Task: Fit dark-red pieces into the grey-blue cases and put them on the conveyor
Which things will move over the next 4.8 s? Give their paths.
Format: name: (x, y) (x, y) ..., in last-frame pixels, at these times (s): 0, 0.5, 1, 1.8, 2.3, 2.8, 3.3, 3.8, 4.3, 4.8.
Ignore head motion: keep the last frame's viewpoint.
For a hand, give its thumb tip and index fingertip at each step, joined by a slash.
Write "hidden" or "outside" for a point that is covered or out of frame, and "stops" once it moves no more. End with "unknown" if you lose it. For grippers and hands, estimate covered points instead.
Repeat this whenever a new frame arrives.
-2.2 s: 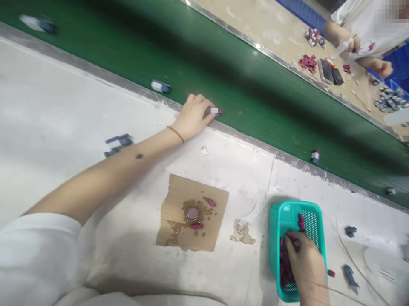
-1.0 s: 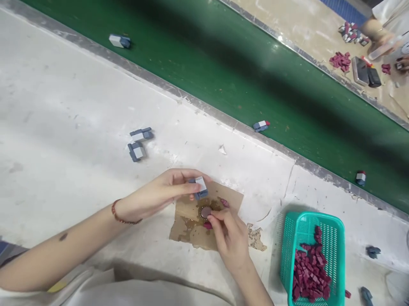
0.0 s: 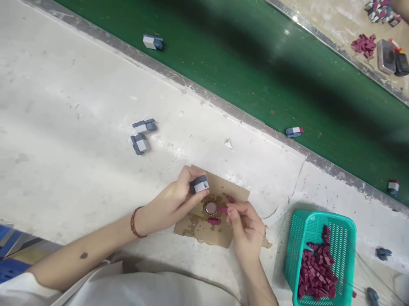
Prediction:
grey-blue case: (199, 184) (212, 209) (215, 214) (256, 145) (390, 180) stops
grey-blue case: (153, 42) (153, 42) (153, 42) (153, 42) (233, 89) (231, 149) (210, 183) (207, 182) (213, 202) (212, 204)
dark-red piece: (222, 210) (227, 212) (229, 215) (278, 149) (300, 109) stops
dark-red piece: hidden hidden hidden hidden hidden (218, 223) (212, 210) (216, 205) (229, 204) (221, 203)
left hand: (203, 189)/(204, 180) (213, 212)/(224, 206) (215, 219)/(217, 213) (249, 148)/(246, 140) (233, 97)/(236, 85) (225, 141)/(229, 147) (212, 184)/(215, 177) (209, 195)/(217, 176) (215, 208)/(220, 205) (216, 211)/(215, 208)
right hand: (229, 205)/(224, 211) (233, 209)/(227, 212) (223, 209)/(219, 216) (326, 261)/(315, 246) (330, 258)/(320, 249) (219, 217)/(212, 220) (212, 211)/(207, 219) (217, 208)/(211, 217) (236, 204)/(229, 209) (222, 203)/(217, 207)

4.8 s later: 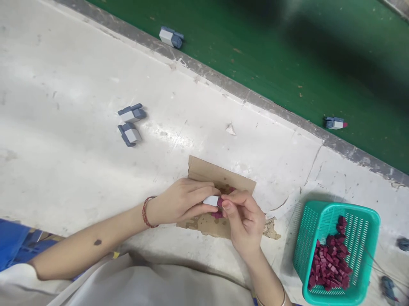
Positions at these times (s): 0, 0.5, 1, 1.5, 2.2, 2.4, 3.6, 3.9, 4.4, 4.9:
grey-blue case: (212, 201) (212, 205) (282, 99) hidden hidden hidden hidden hidden hidden hidden
grey-blue case: (171, 37) (171, 37) (171, 37) (231, 64) (206, 178) (201, 187) (195, 194) (205, 212) (208, 216) (215, 236)
dark-red piece: (220, 203) (220, 205) (268, 100) outside stops
dark-red piece: hidden hidden hidden (355, 268) (259, 237) (237, 212) (211, 212) (226, 220) (217, 217) (226, 232)
left hand: (218, 208)/(219, 202) (222, 214)/(212, 211) (258, 104)/(253, 96) (231, 73)/(225, 57) (217, 183)/(219, 176) (214, 189)/(214, 177) (206, 188)/(207, 196) (210, 206)/(216, 203) (212, 213)/(218, 204) (220, 227)/(215, 220)
right hand: (225, 198)/(219, 202) (230, 208)/(221, 223) (333, 245)/(320, 232) (329, 251)/(324, 246) (251, 222)/(256, 215) (228, 203)/(238, 207) (217, 199)/(221, 218) (237, 201)/(240, 215) (223, 200)/(228, 216) (234, 210)/(223, 230)

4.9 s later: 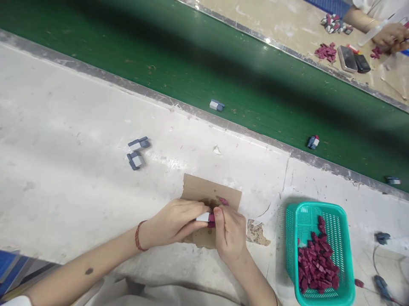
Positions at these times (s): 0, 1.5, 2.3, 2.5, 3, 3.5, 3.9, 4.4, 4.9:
grey-blue case: (203, 217) (318, 143) stops
grey-blue case: (217, 105) (254, 129) (184, 182) (182, 182) (190, 193) (200, 210) (200, 214) (185, 222) (202, 219)
dark-red piece: (212, 218) (321, 138) stops
dark-red piece: hidden (303, 246) (203, 214) (203, 212) (206, 211) (214, 216) (209, 215) (205, 217) (217, 213)
left hand: (209, 222)/(207, 223) (250, 127)/(248, 134) (194, 171)/(198, 183) (200, 180)/(201, 186) (204, 198)/(201, 194) (206, 216)/(214, 206) (209, 220)/(218, 210) (207, 221)/(218, 212) (225, 217)/(225, 212)
right hand: (220, 209)/(214, 230) (308, 241)/(300, 245) (207, 214)/(203, 223) (208, 213)/(202, 222) (212, 210)/(208, 223) (222, 215)/(218, 214) (217, 215)/(211, 218) (204, 220)/(216, 188) (209, 220)/(224, 189)

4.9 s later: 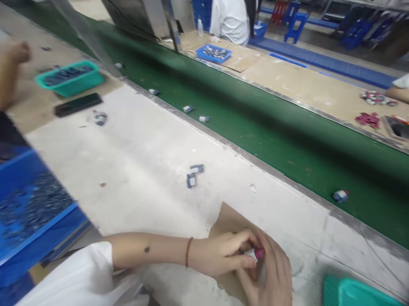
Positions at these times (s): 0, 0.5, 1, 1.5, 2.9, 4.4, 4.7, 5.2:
grey-blue case: (251, 254) (287, 166) outside stops
grey-blue case: (204, 118) (204, 118) (204, 118) hidden (246, 231) (312, 248) (323, 195) (328, 196)
grey-blue case: (188, 109) (188, 109) (188, 109) (188, 109) (188, 109) (188, 109) (188, 109) (219, 154)
dark-red piece: (259, 253) (297, 166) (311, 173) stops
dark-red piece: hidden hidden outside (303, 278) (256, 251) (327, 259) (334, 200) (335, 195)
left hand: (261, 261)/(258, 256) (274, 160)/(270, 155) (260, 157)/(255, 152) (244, 148)/(245, 139) (243, 234)/(236, 222) (285, 239)/(285, 231) (297, 182)/(298, 174) (275, 169)/(277, 164)
right hand: (239, 260)/(258, 231) outside outside (289, 269)/(281, 268) (256, 248)/(249, 255) outside/(326, 301) outside outside

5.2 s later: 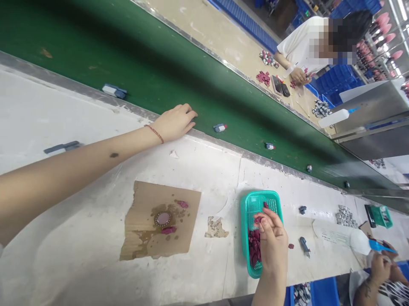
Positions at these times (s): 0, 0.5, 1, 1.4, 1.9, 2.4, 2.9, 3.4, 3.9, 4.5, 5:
grey-blue case: (169, 132) (150, 157) (116, 181) (124, 187) (145, 199) (167, 198) (184, 112) (257, 146) stops
grey-blue case: (114, 91) (114, 91) (114, 91) (114, 91) (114, 91) (114, 91) (114, 91) (222, 134) (180, 166) (140, 191) (146, 200)
dark-red piece: (258, 219) (176, 211) (150, 213) (163, 209) (170, 203) (183, 200) (194, 116) (263, 148) stops
dark-red piece: hidden hidden hidden hidden hidden hidden hidden hidden (248, 219) (163, 216) (176, 211)
left hand: (195, 123)/(198, 118) (172, 163)/(178, 162) (153, 182)/(154, 180) (156, 189)/(158, 188) (166, 208)/(156, 203) (180, 203)/(174, 200) (187, 110)/(184, 106) (219, 136)/(223, 135) (195, 166)/(191, 163) (151, 197)/(156, 183) (155, 206)/(157, 196)
right hand: (262, 216)/(260, 213) (183, 211)/(179, 213) (161, 217)/(154, 222) (173, 209)/(170, 211) (182, 198)/(180, 206) (190, 198)/(186, 202) (264, 225)/(259, 222) (262, 224)/(259, 224) (249, 218)/(246, 215) (164, 220)/(152, 220) (175, 210)/(172, 211)

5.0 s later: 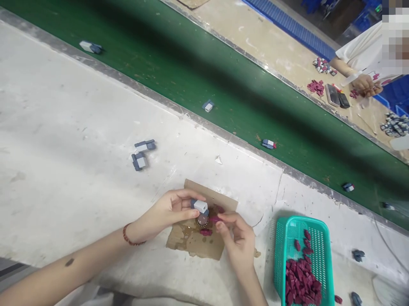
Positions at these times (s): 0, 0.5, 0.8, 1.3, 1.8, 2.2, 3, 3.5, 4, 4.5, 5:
grey-blue case: (199, 207) (203, 216) (202, 217) (208, 196) (217, 117) (227, 124) stops
grey-blue case: (208, 106) (208, 106) (208, 106) (208, 106) (208, 106) (206, 124) (203, 176) (207, 207) (204, 213) (205, 218) (205, 223)
dark-red piece: (215, 219) (216, 220) (214, 220) (219, 200) (225, 121) (234, 126) stops
dark-red piece: hidden hidden hidden hidden hidden (257, 231) (201, 220) (230, 217) (224, 220) (215, 223) (211, 225)
left hand: (204, 213)/(203, 202) (209, 226)/(205, 215) (208, 226)/(205, 216) (216, 206)/(214, 196) (230, 120)/(229, 115) (259, 141)/(263, 137) (212, 181)/(201, 174) (211, 214)/(214, 212) (207, 217)/(213, 211) (209, 214)/(215, 220) (213, 215)/(206, 229)
right hand: (218, 221)/(215, 220) (220, 221)/(217, 218) (216, 221)/(213, 221) (264, 235)/(257, 230) (300, 249)/(296, 246) (259, 236)/(256, 234) (205, 223)/(197, 230) (232, 216)/(229, 215) (228, 220)/(224, 218) (218, 225)/(215, 221) (213, 227)/(207, 229)

